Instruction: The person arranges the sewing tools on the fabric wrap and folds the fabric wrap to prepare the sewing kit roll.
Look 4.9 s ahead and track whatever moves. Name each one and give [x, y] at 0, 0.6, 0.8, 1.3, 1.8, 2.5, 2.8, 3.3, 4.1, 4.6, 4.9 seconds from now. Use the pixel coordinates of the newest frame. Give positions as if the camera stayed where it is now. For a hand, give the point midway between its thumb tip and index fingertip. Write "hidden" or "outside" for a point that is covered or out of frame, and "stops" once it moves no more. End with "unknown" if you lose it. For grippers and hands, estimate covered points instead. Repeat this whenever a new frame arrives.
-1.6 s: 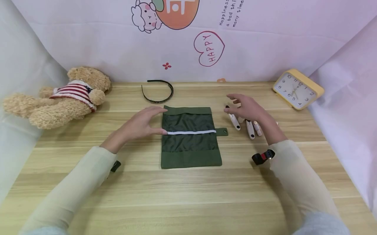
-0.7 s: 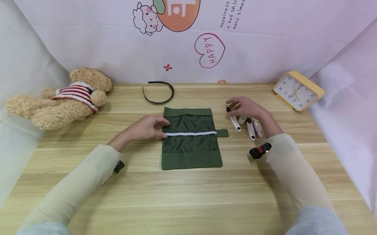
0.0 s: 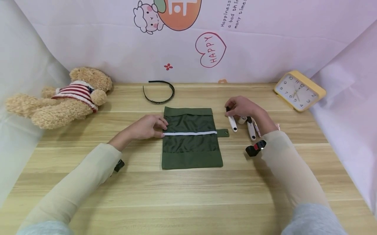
white thread snips with black cap: [232, 120] [230, 117] [229, 114] [221, 109] [212, 109] [201, 110] [195, 111] [189, 112] [177, 114] [174, 118] [172, 120]
right hand: [229, 110] [228, 108] [227, 103] [219, 97] [212, 97] [202, 98] [198, 99] [192, 99] [182, 102] [178, 106] [177, 108]

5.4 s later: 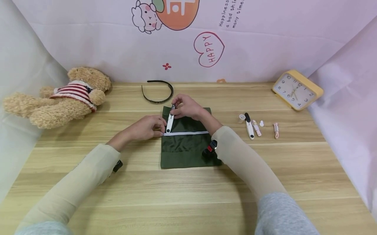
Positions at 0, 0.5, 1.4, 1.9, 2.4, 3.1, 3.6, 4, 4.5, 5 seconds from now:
white thread snips with black cap: [171, 120] [170, 124] [169, 136] stops
left hand: [166, 135] [168, 135] [169, 137] [169, 136] [173, 130] [178, 125] [179, 130] [179, 132] [181, 134] [179, 135]
right hand: [175, 108] [173, 113] [172, 124] [172, 124] [188, 111] [218, 106] [235, 106] [244, 112] [243, 118] [241, 117]

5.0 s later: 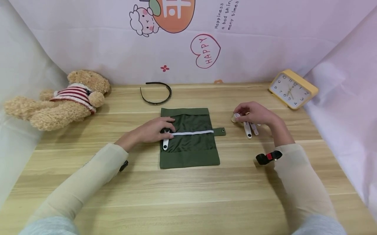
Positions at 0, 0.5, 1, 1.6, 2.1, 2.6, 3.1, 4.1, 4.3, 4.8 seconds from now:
small cream thread spool: [236, 117] [227, 113] [215, 111] [198, 113] [184, 118] [178, 124] [177, 129] [176, 130] [176, 131] [175, 134]
right hand: [238, 116] [229, 112] [217, 110] [202, 112] [187, 117] [181, 124] [180, 130] stops

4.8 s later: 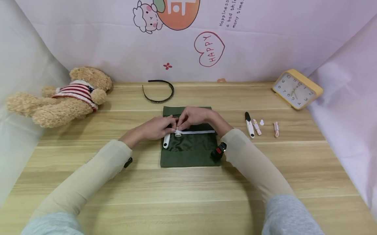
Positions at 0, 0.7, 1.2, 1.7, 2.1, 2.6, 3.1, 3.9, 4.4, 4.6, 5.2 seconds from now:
white thread snips with black cap: [250, 125] [250, 125] [250, 125] [250, 125] [250, 125] [249, 126] [246, 125] [244, 117] [237, 114] [235, 113] [225, 109]
left hand: [177, 131] [179, 131] [185, 128] [188, 129] [189, 130] [187, 131] stops
right hand: [181, 129] [189, 121] [210, 113] [231, 111] [242, 112] [248, 116] [248, 116] [247, 106] [240, 102] [238, 101] [227, 97]

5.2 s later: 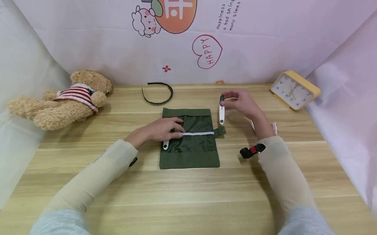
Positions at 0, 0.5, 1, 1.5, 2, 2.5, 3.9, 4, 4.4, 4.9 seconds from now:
white thread snips with black cap: [222, 110] [211, 112] [201, 115] [192, 117] [189, 119] [187, 120] [187, 135] stops
right hand: [225, 99] [214, 100] [204, 102] [196, 105] [193, 107] [191, 108] [190, 125] [190, 125] [192, 122] [212, 116]

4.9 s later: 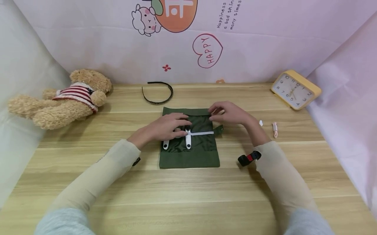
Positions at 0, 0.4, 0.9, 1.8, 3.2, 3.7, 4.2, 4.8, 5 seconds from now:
pale pink sewing clip: [255, 128] [255, 128] [255, 128] [254, 128] [224, 113] [209, 116] [200, 119] [196, 123] [196, 126]
left hand: [193, 129] [195, 129] [195, 134] [195, 135] stops
right hand: [212, 115] [232, 113] [250, 117] [254, 124] [226, 109] [210, 111] [201, 115] [199, 118] [200, 122]

